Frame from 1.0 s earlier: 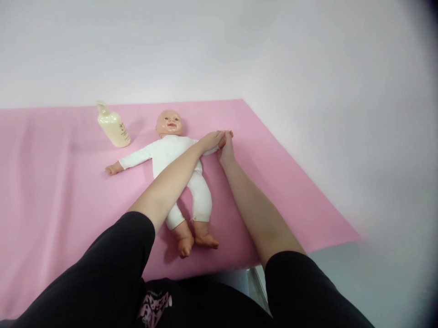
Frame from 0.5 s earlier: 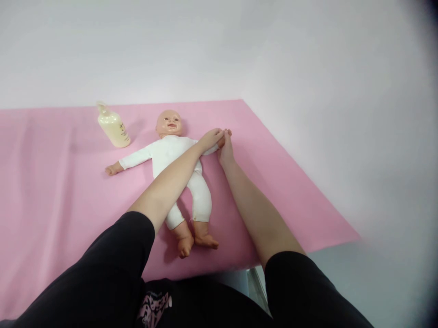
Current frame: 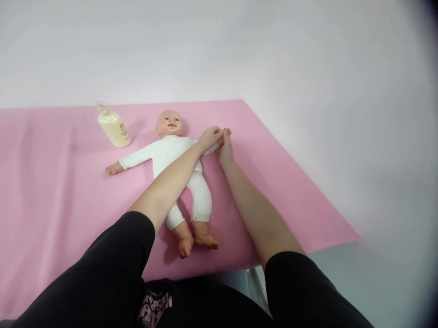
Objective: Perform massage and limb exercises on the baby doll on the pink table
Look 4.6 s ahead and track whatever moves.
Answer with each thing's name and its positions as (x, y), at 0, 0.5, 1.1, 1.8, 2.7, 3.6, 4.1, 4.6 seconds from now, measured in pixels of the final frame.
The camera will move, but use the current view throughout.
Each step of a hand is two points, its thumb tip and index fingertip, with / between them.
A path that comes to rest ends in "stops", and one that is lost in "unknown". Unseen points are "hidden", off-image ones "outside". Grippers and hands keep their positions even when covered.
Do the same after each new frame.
left hand: (224, 130)/(221, 135) (224, 130)/(220, 131) (223, 131)/(223, 129) (229, 140)/(229, 136) (227, 145)/(231, 137) (221, 144)/(232, 134) (224, 148)/(229, 132) (222, 142)/(224, 143)

